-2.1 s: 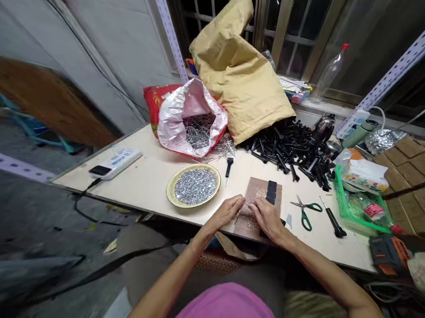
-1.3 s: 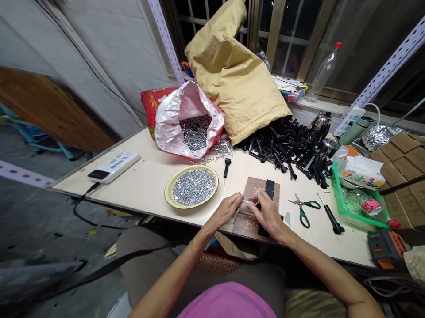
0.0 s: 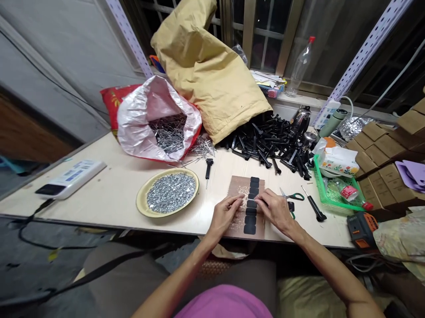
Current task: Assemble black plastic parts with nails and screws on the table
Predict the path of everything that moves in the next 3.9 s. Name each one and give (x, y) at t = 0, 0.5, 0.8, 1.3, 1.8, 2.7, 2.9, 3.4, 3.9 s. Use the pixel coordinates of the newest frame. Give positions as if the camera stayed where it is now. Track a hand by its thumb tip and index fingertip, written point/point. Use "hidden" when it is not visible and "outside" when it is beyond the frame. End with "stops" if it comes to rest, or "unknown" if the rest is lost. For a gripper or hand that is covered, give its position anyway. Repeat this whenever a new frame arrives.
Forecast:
black plastic part with nail: (269, 202) (263, 208) (259, 206) (259, 205) (257, 205) (253, 206) (247, 202) (249, 201) (265, 185)
left hand: (242, 199)/(246, 197) (240, 194)/(241, 198) (234, 195)/(234, 198) (234, 195)/(234, 201) (235, 196)/(234, 203) (233, 196)/(233, 202) (234, 196)/(234, 203) (229, 191)/(235, 197) (238, 205)/(243, 199)
right hand: (255, 199)/(254, 202) (247, 201)/(246, 206) (245, 199)/(244, 202) (242, 199)/(243, 204) (241, 199)/(244, 205) (239, 201)/(237, 202) (239, 200)/(238, 207) (243, 200)/(239, 201) (261, 182)/(260, 185)

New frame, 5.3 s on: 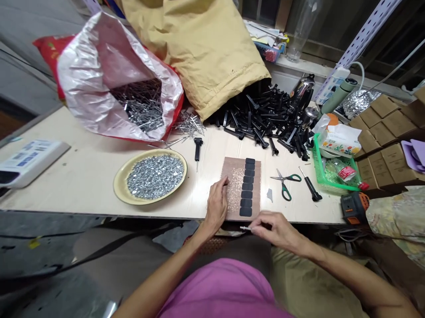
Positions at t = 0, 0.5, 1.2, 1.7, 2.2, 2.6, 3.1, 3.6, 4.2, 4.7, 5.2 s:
black plastic part with nail: (198, 148) (198, 148) (203, 142) (184, 164) (197, 171) (209, 175) (229, 182) (253, 183) (274, 187) (253, 191) (252, 193)
left hand: (223, 188)/(228, 177) (225, 187)/(230, 176) (158, 172)/(168, 175) (149, 160)/(150, 165) (163, 169)/(166, 167) (178, 173)/(181, 171) (208, 179)/(208, 175) (229, 182)/(229, 182) (232, 178)/(239, 179) (240, 179)/(234, 184) (238, 184)/(231, 187)
right hand: (248, 232)/(248, 237) (235, 230)/(231, 246) (198, 157)/(201, 160) (176, 166)/(160, 164) (192, 174)/(175, 170) (202, 179)/(192, 173) (223, 184)/(214, 180) (247, 181)/(240, 178) (266, 183)/(260, 180) (248, 189)/(239, 183) (247, 191)/(238, 187)

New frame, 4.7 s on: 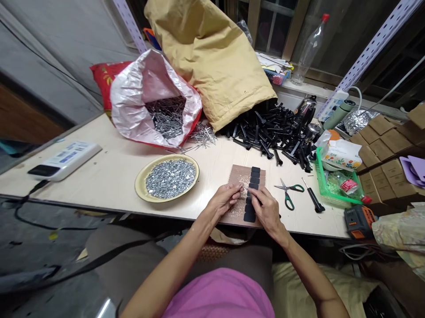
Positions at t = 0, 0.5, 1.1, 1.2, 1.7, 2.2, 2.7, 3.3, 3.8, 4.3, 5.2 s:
black plastic part with nail: (258, 196) (257, 199) (258, 205) (258, 205) (259, 209) (263, 209) (262, 209) (260, 207) (266, 189) (271, 218) (266, 209)
left hand: (246, 184)/(241, 189) (245, 188)/(238, 191) (247, 190)/(240, 194) (247, 190)/(240, 194) (243, 191)/(243, 197) (247, 195)/(244, 202) (245, 197)/(242, 203) (244, 196)/(238, 203) (239, 194)/(240, 191) (234, 192)/(238, 187) (231, 191)/(236, 185)
right hand: (254, 194)/(246, 188) (253, 196)/(245, 192) (252, 199)/(244, 196) (252, 199)/(244, 195) (251, 201)/(244, 197) (250, 200)/(248, 203) (248, 201)/(247, 204) (247, 202)/(241, 201) (261, 188)/(256, 187) (255, 210)/(252, 214) (253, 214)/(251, 218)

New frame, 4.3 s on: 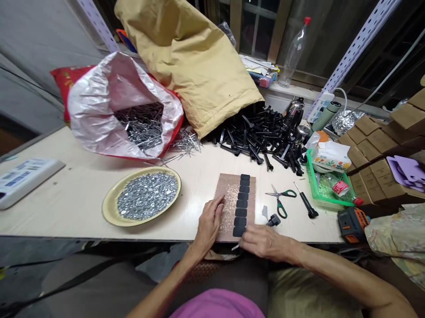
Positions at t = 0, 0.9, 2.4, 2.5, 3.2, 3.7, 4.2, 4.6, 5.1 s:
black plastic part with nail: (262, 229) (256, 220) hidden hidden hidden hidden hidden hidden hidden
bunch of black plastic parts: hidden hidden (241, 178) (241, 178) (236, 174) (222, 170) (219, 167) (218, 167) (180, 166)
left hand: (220, 205)/(226, 197) (217, 203)/(223, 195) (241, 178)/(245, 171) (240, 179)/(245, 169) (239, 172)/(240, 161) (228, 163)/(231, 164) (232, 162)/(232, 165) (230, 161)/(228, 162) (198, 158)/(197, 156)
right hand: (244, 222)/(241, 226) (241, 227)/(240, 232) (260, 157)/(261, 152) (262, 157)/(261, 153) (256, 156)/(254, 156) (246, 153)/(245, 154) (234, 149)/(234, 154) (234, 139)/(232, 130) (213, 153)/(207, 159)

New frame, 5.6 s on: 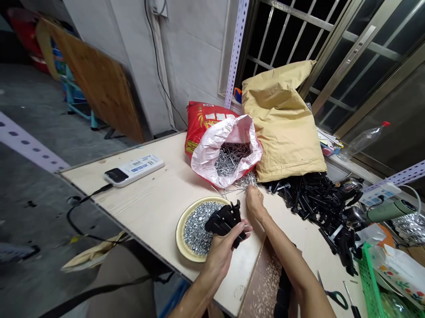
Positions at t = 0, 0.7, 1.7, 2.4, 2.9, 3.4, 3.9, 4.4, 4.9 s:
bunch of black plastic parts: (225, 221) (241, 222) (246, 217) (240, 215) (236, 212) (237, 215) (242, 212) (242, 213) (233, 209)
small bunch of metal nails: (252, 183) (268, 205) (288, 197) (268, 190) hidden hidden hidden hidden hidden
left hand: (246, 223)/(243, 221) (255, 235)/(252, 223) (257, 227)/(253, 219) (249, 222)/(248, 217) (250, 221)/(248, 214) (255, 226)/(251, 218) (248, 223)/(247, 218) (248, 224)/(247, 220) (243, 220)/(242, 215)
right hand: (252, 194)/(246, 194) (263, 211)/(263, 215) (278, 203)/(275, 200) (258, 199)/(256, 194) (262, 211)/(259, 207) (266, 214)/(262, 212) (281, 208)/(275, 209) (267, 199)/(262, 191) (270, 201)/(266, 195)

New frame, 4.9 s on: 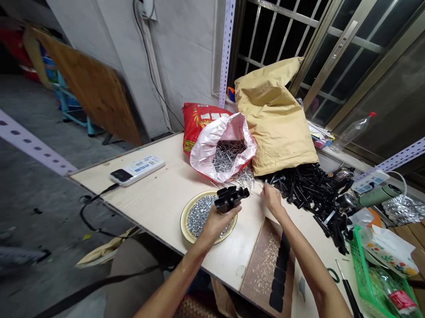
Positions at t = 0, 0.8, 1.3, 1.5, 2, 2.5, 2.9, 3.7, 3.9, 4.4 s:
bunch of black plastic parts: (230, 198) (240, 203) (234, 201) (236, 201) (235, 196) (241, 200) (247, 205) (274, 212) (273, 210) (272, 217)
left hand: (240, 206)/(240, 203) (242, 212)/(242, 210) (235, 205)/(235, 204) (236, 206)/(236, 205) (240, 205)/(240, 203) (245, 211)/(247, 207) (253, 216)/(252, 213) (270, 221)/(267, 221) (271, 221)/(264, 223) (272, 227)/(266, 226)
right hand: (266, 191)/(263, 186) (246, 190)/(248, 183) (257, 186)/(255, 190) (252, 190)/(250, 195) (261, 182)/(266, 167) (254, 192)/(255, 184) (254, 201)/(247, 196) (270, 210)/(268, 203) (272, 211)/(271, 205) (269, 216)/(273, 212)

